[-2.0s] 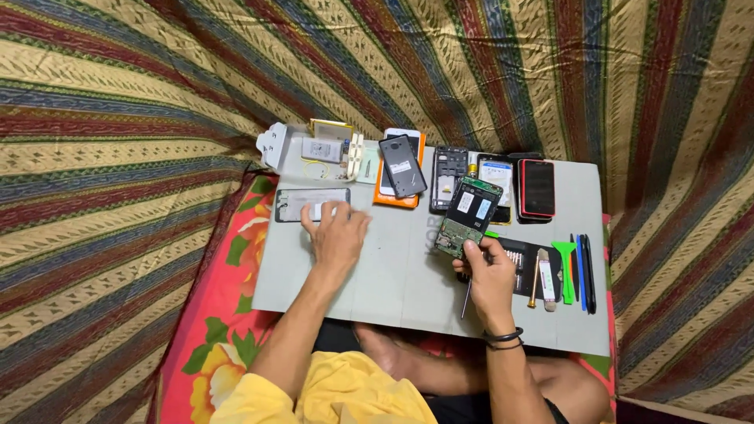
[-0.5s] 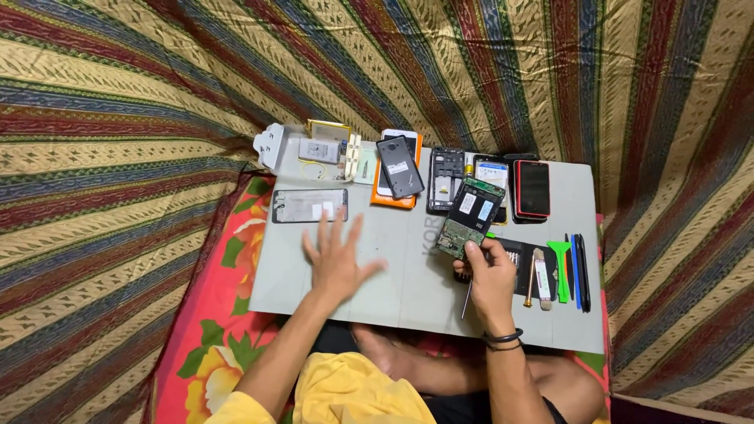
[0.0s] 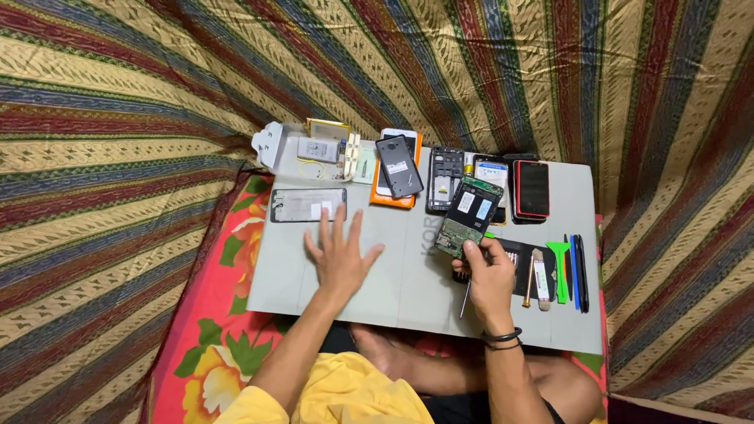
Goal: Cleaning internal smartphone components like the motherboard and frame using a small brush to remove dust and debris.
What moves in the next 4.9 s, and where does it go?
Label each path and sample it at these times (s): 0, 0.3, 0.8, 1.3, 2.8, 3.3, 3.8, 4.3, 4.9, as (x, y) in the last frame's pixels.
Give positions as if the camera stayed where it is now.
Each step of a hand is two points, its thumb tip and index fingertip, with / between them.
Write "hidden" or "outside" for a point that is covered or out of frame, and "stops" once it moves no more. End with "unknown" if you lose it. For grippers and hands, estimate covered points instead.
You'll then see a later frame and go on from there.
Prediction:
opened smartphone with exposed green motherboard: (468, 218) (466, 216) (447, 221) (421, 237) (408, 255) (402, 249) (399, 248) (392, 242) (382, 233)
thin brush with long blue handle: (469, 286) (468, 286) (478, 303) (471, 311) (513, 281) (522, 293) (506, 293) (494, 280) (502, 297)
left hand: (382, 248)/(360, 213) (372, 231)/(358, 240) (378, 224)/(369, 196) (397, 207)/(422, 179) (399, 254)/(440, 208) (378, 230)/(422, 191) (368, 224)/(414, 186) (356, 210)/(402, 180) (325, 199)/(376, 166)
right hand: (469, 243)/(468, 244) (467, 240)/(464, 242) (464, 245)/(457, 250) (444, 261)/(438, 264) (454, 264)/(443, 261) (463, 266)/(453, 259) (453, 266)/(445, 258) (440, 262)/(432, 261) (454, 270)/(444, 267)

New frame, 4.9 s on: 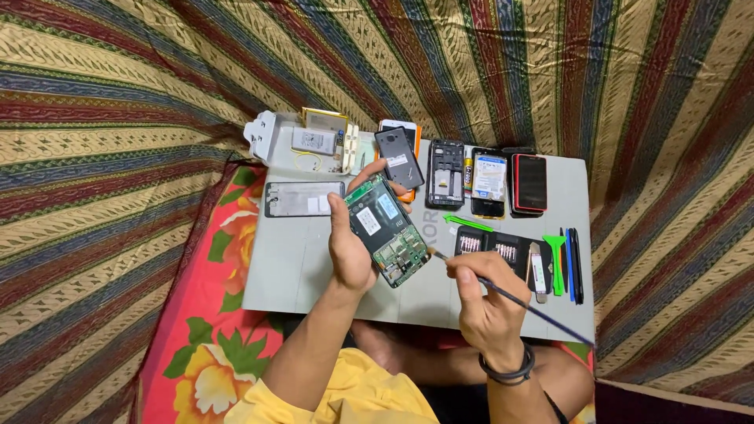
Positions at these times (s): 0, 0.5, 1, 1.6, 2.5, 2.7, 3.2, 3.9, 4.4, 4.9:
opened smartphone with exposed green motherboard: (386, 231) (375, 227) (372, 226) (381, 229) (379, 225) (378, 225) (375, 228) (382, 230) (398, 253) (420, 253)
thin brush with long blue handle: (509, 296) (495, 318) (497, 309) (485, 298) (484, 302) (487, 305) (506, 285) (510, 305) (499, 309) (472, 319)
left hand: (329, 196)/(380, 162) (307, 203)/(354, 160) (302, 208)/(345, 162) (328, 215)/(366, 168) (322, 214)/(353, 165) (321, 217)/(351, 165) (307, 212)/(352, 164) (313, 212)/(358, 166) (371, 220)/(404, 189) (429, 244)/(426, 221)
right hand: (460, 269)/(450, 265) (438, 290)/(429, 284) (447, 278)/(440, 271) (423, 280)/(415, 278) (426, 279)/(419, 278) (428, 280)/(419, 277) (455, 276)/(440, 279) (468, 268)/(459, 262) (470, 288)/(475, 273) (440, 304)/(456, 293)

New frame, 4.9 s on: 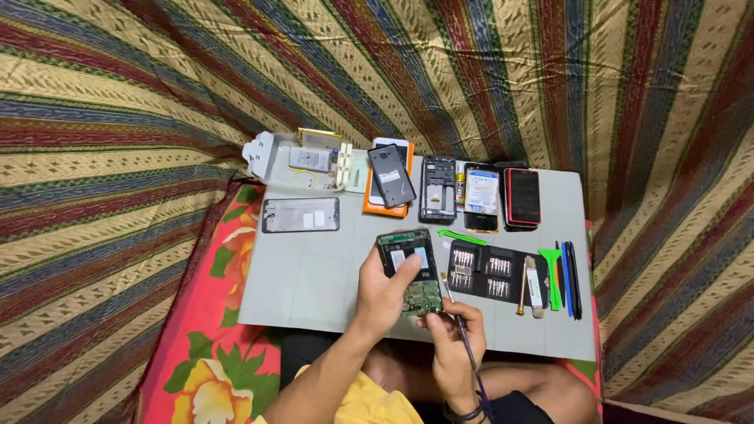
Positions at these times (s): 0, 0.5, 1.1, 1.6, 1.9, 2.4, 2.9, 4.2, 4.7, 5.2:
opened smartphone with exposed green motherboard: (409, 272) (397, 293) (403, 311) (403, 314) (405, 313) (406, 312) (405, 313) (381, 287) (391, 289) (410, 298)
thin brush with long blue handle: (464, 337) (516, 348) (570, 340) (555, 311) (555, 312) (552, 318) (552, 317) (515, 266) (579, 270) (579, 270)
left hand: (415, 263)/(411, 241) (407, 290)/(406, 273) (409, 295)/(411, 285) (410, 295)/(413, 284) (411, 295)/(415, 283) (413, 297)/(417, 285) (413, 298)/(416, 288) (380, 267)/(378, 255) (391, 269)/(390, 258) (418, 278)/(413, 261)
right hand: (432, 322)/(447, 311) (476, 326)/(470, 315) (478, 310)/(477, 300) (468, 302)/(461, 296) (470, 299)/(464, 290) (472, 302)/(466, 289) (474, 299)/(468, 285) (487, 278)/(501, 264) (449, 300)/(449, 296) (556, 305)/(562, 301)

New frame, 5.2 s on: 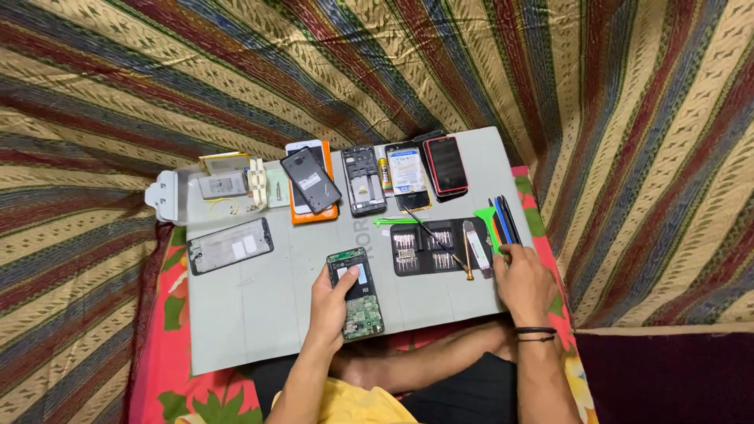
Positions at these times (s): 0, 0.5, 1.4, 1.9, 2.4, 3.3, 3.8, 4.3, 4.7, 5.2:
opened smartphone with exposed green motherboard: (355, 293) (343, 297) (312, 300) (298, 292) (312, 286) (308, 303) (305, 303) (309, 309) (309, 304) (304, 300)
slim green plastic pry tool: (398, 220) (398, 220) (376, 223) (364, 217) (402, 237) (381, 261) (361, 287) (366, 279) (351, 275) (330, 288)
left hand: (356, 272)/(351, 256) (340, 278)/(343, 270) (306, 279)/(301, 252) (300, 271)/(293, 252) (314, 267)/(307, 249) (307, 279)/(297, 249) (310, 282)/(296, 250) (312, 286)/(301, 256) (315, 285)/(298, 254) (308, 282)/(290, 252)
right hand: (499, 259)/(504, 254) (395, 230)/(395, 222) (384, 224)/(386, 217) (378, 217)/(374, 211) (391, 236)/(386, 223) (407, 269)/(393, 256) (389, 304)/(363, 277) (373, 295)/(372, 277) (362, 282)/(348, 263) (346, 296)/(333, 274)

